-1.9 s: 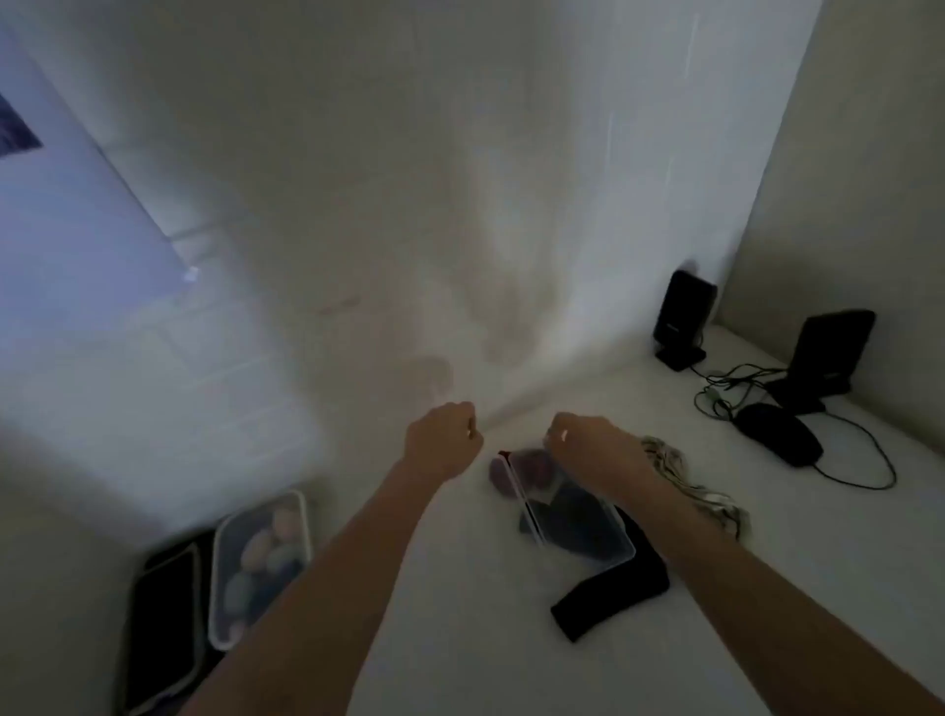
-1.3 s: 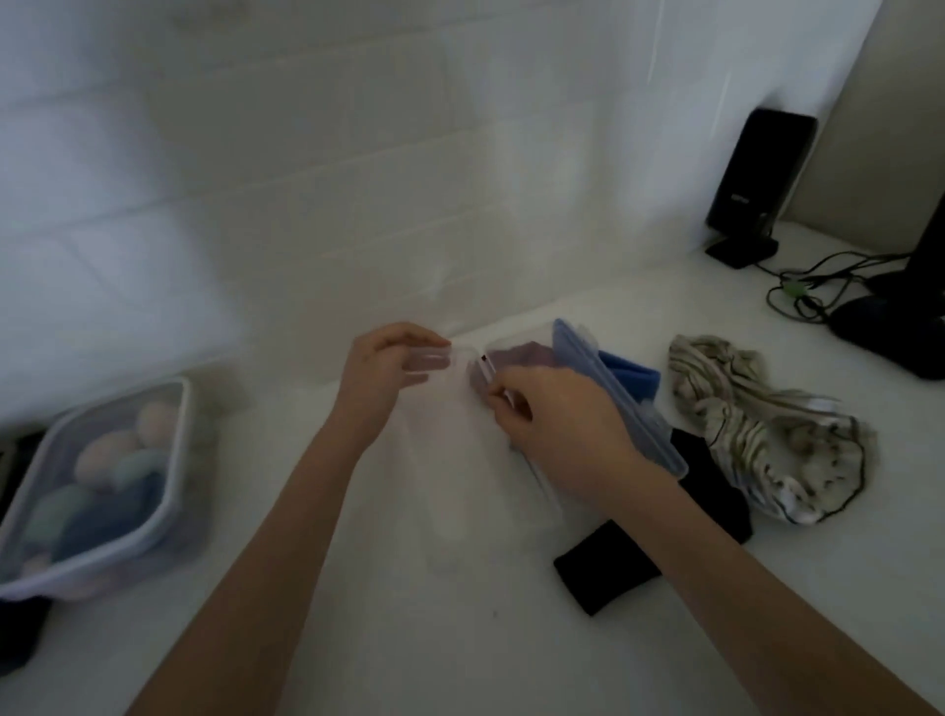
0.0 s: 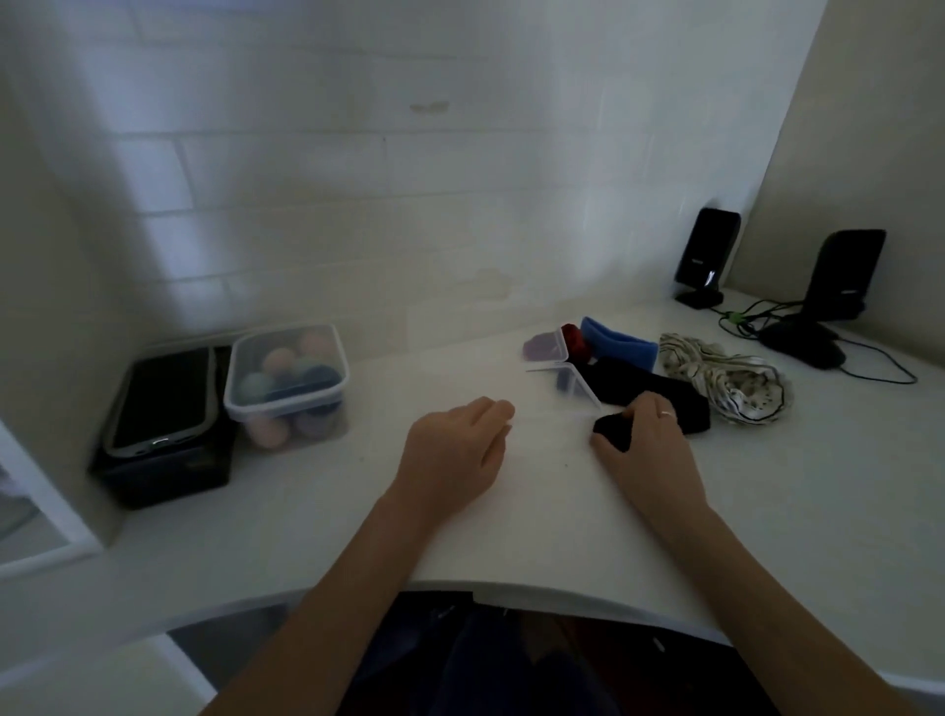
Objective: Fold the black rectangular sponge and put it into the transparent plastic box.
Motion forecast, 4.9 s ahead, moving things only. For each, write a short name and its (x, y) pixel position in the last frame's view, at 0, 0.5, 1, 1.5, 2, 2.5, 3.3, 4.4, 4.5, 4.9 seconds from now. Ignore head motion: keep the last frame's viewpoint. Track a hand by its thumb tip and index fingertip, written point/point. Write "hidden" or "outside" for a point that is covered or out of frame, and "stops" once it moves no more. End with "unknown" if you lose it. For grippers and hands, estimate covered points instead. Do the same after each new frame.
black rectangular fabric sponge: (616, 430) (555, 302) (478, 320) (504, 363) (504, 363) (495, 352) (502, 341) (486, 346) (487, 346) (505, 366)
left hand: (502, 422)/(505, 417) (519, 368)/(513, 416) (479, 306)/(489, 302) (513, 345)/(527, 331) (506, 339)/(526, 330) (500, 328)/(511, 325) (495, 331)/(507, 330) (500, 337)/(482, 306) (501, 335)/(485, 311) (485, 360)/(495, 317)
right hand: (598, 430)/(624, 416) (579, 265)/(571, 267) (502, 286)/(504, 310) (480, 323)/(489, 323) (496, 322)/(490, 324) (494, 324)/(484, 317) (499, 322)/(488, 301) (502, 301)/(501, 334) (501, 297)/(491, 334) (494, 320)/(479, 338)

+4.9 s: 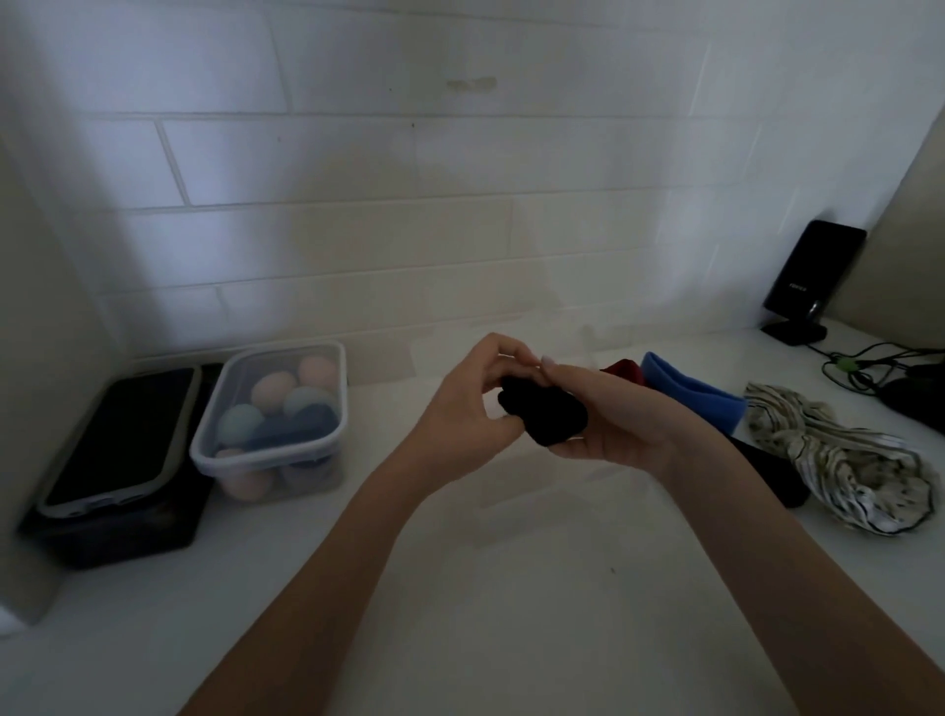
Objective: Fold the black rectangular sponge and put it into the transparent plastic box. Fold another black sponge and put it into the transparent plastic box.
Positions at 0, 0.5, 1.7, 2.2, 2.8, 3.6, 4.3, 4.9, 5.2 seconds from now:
black rectangular fabric sponge: (543, 409) (511, 445) (475, 493) stops
black rectangular fabric sponge: hidden hidden (688, 456) (688, 456) (688, 456) (688, 456) (688, 456) (673, 425) (616, 370)
left hand: (516, 420)/(534, 366) (489, 408)/(495, 400) (451, 421)/(448, 439) (453, 435)/(454, 453) (461, 439)/(431, 484) (454, 420)/(433, 467) (463, 421)/(454, 455) (464, 427)/(467, 433) (551, 368)/(540, 389)
right hand: (533, 365)/(511, 385) (501, 412)/(507, 411) (455, 493)/(445, 470) (476, 490)/(458, 459) (480, 498)/(456, 470) (470, 496)/(459, 455) (684, 391)/(661, 389) (675, 401)/(681, 398) (619, 346)/(643, 334)

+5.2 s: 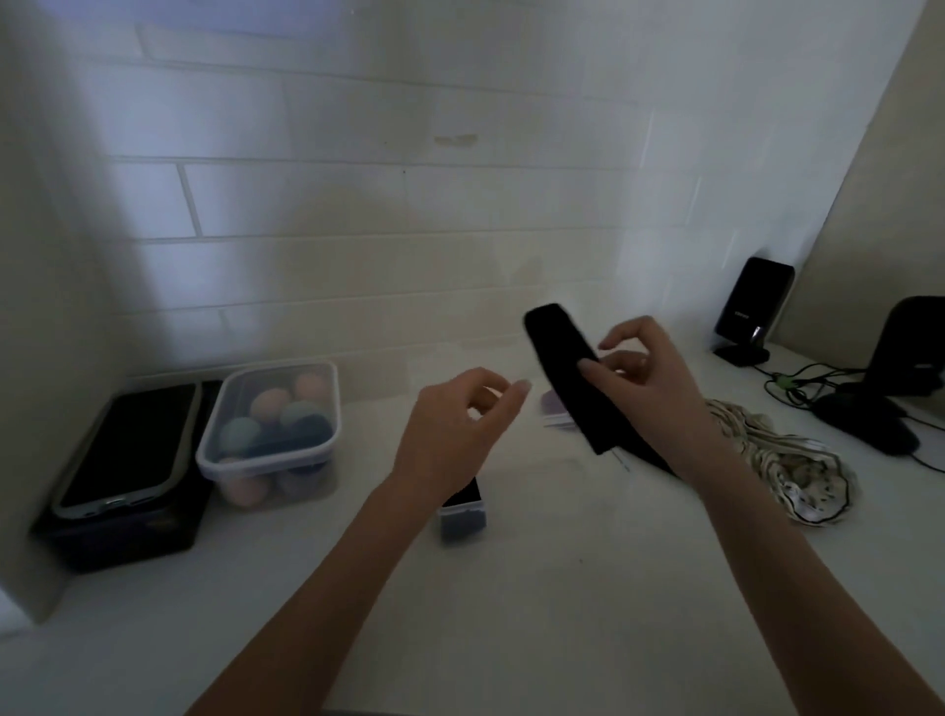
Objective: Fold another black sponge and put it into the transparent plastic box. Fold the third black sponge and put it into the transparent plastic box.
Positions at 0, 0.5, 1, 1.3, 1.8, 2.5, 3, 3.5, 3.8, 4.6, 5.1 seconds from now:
black rectangular fabric sponge: (574, 378) (484, 371) (496, 363) (506, 368) (502, 378) (506, 468) (499, 496) (494, 493) (491, 494) (492, 495) (505, 499)
left hand: (524, 379)/(514, 399) (479, 353)/(493, 356) (500, 380)/(515, 365) (501, 393)/(525, 386) (490, 363)/(505, 369) (492, 461)/(438, 487) (495, 452)/(450, 489) (493, 452)/(472, 475) (486, 452)/(456, 486) (478, 454)/(468, 480) (436, 432)/(458, 431)
right hand: (581, 362)/(601, 351) (513, 408)/(479, 372) (507, 360)/(512, 379) (510, 355)/(520, 380) (504, 362)/(506, 339) (504, 448)/(509, 444) (489, 481)/(490, 470) (499, 488)/(480, 477) (491, 493)/(478, 474) (490, 505)/(474, 474) (646, 410)/(620, 393)

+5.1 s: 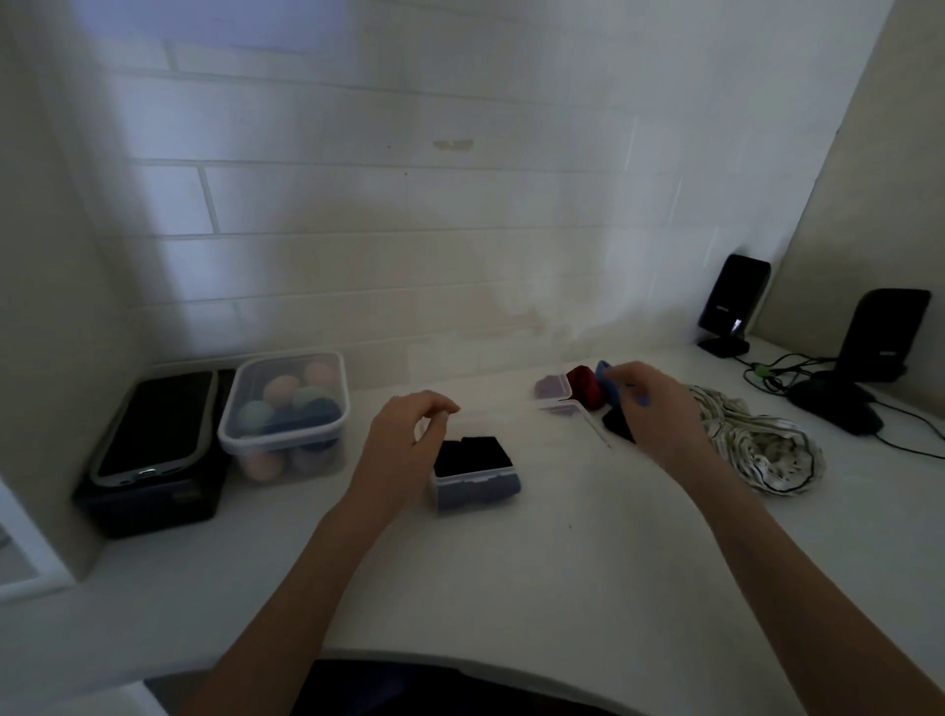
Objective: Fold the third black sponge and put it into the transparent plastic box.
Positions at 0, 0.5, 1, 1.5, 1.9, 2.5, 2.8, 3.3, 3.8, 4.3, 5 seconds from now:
transparent hinged plastic box: (520, 455) (524, 459) (534, 465) (532, 477) stops
black rectangular fabric sponge: (620, 424) (647, 445) (662, 449) (580, 372) (518, 344) (501, 326) (479, 356) (492, 339) (500, 349) (503, 364) (555, 429)
left hand: (437, 411)/(457, 411) (426, 429)/(456, 407) (436, 433)/(469, 416) (491, 399)/(495, 374) (513, 364)/(515, 346) (481, 351)/(466, 352) (467, 333)/(460, 326) (490, 370)/(491, 323) (491, 355)/(510, 340) (512, 392)/(511, 352) (495, 367)/(494, 384)
right hand: (630, 391)/(606, 376) (644, 435)/(636, 438) (623, 436)/(623, 440) (584, 340)/(570, 325) (530, 326)/(518, 320) (499, 352)/(492, 341) (477, 394)/(473, 364) (503, 332)/(494, 335) (501, 338)/(510, 342) (507, 339)/(511, 336) (553, 407)/(572, 396)

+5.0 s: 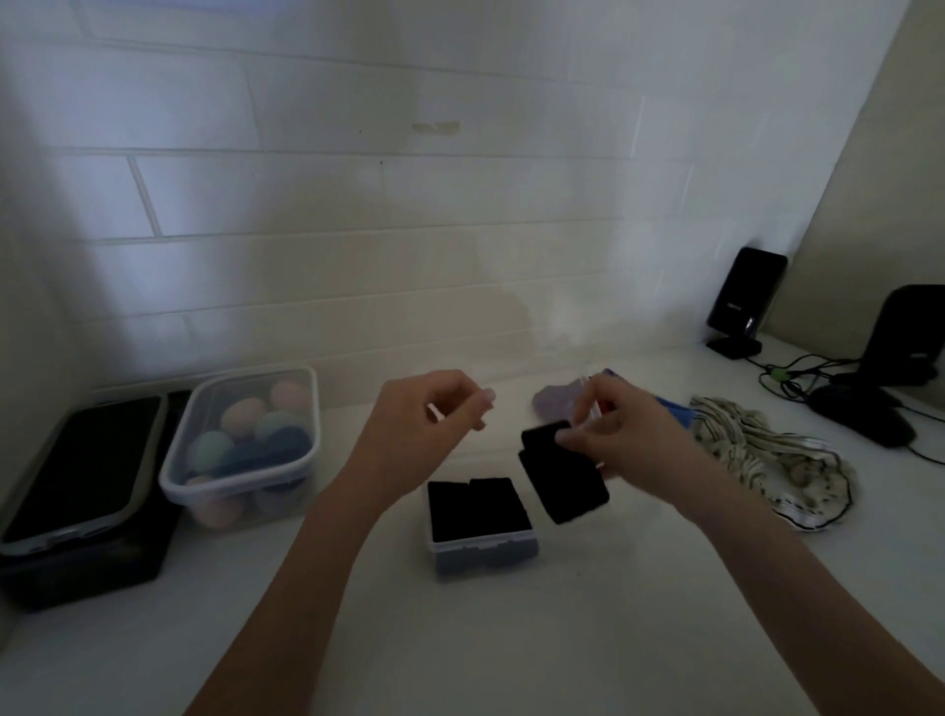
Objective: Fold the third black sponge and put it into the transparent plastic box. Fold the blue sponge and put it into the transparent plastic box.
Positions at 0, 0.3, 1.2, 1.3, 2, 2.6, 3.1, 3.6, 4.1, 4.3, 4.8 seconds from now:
black rectangular fabric sponge: (563, 471) (552, 507) stops
blue fabric sponge: (672, 409) (672, 409) (672, 409) (672, 409) (672, 409) (627, 402) (600, 331) (551, 353) (502, 384) (503, 373) (531, 374)
left hand: (489, 391)/(488, 411) (529, 474)/(500, 498) (529, 505)/(486, 526) (526, 506)/(487, 527) (515, 480)/(529, 493) (488, 446)/(508, 464) (547, 378)/(544, 367) (521, 367)/(510, 360) (500, 357)/(517, 370) (507, 363)/(522, 368) (523, 382)/(547, 368)
right hand: (557, 434)/(579, 421) (541, 478)/(559, 470) (544, 510)/(528, 495) (547, 510)/(524, 498) (551, 483)/(533, 464) (621, 428)/(636, 394) (598, 350)/(594, 338) (553, 363)/(548, 353) (515, 425)/(503, 383) (504, 410)/(507, 387) (538, 348)/(547, 370)

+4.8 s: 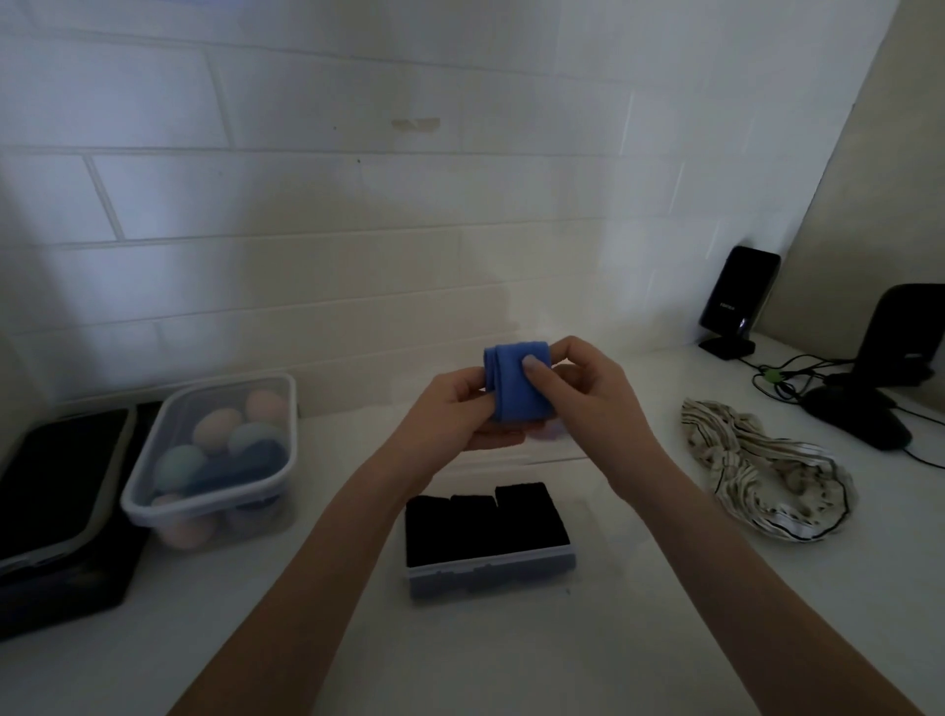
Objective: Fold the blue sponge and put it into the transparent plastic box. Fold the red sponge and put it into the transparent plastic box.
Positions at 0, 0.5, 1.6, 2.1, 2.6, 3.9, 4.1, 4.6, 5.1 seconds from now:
blue fabric sponge: (518, 382) (525, 386) (595, 502) (584, 519) (582, 521) (589, 514) stops
red scrunchie-like sponge: (548, 428) (548, 428) (548, 428) (548, 428) (548, 428) (548, 428) (549, 431) (628, 408) (499, 436)
left hand: (510, 391)/(534, 376) (516, 396)/(543, 383) (572, 469)/(563, 477) (565, 519)/(561, 518) (558, 513)/(568, 510) (434, 422)/(458, 422) (438, 424)/(459, 425) (467, 416)/(470, 424) (492, 423)/(481, 398)
right hand: (525, 356)/(535, 378) (528, 357)/(542, 366) (580, 464)/(607, 464) (565, 487)/(554, 472) (562, 522)/(539, 498) (586, 430)/(568, 394) (577, 444)/(577, 426) (603, 365)/(604, 358) (516, 400)/(499, 373)

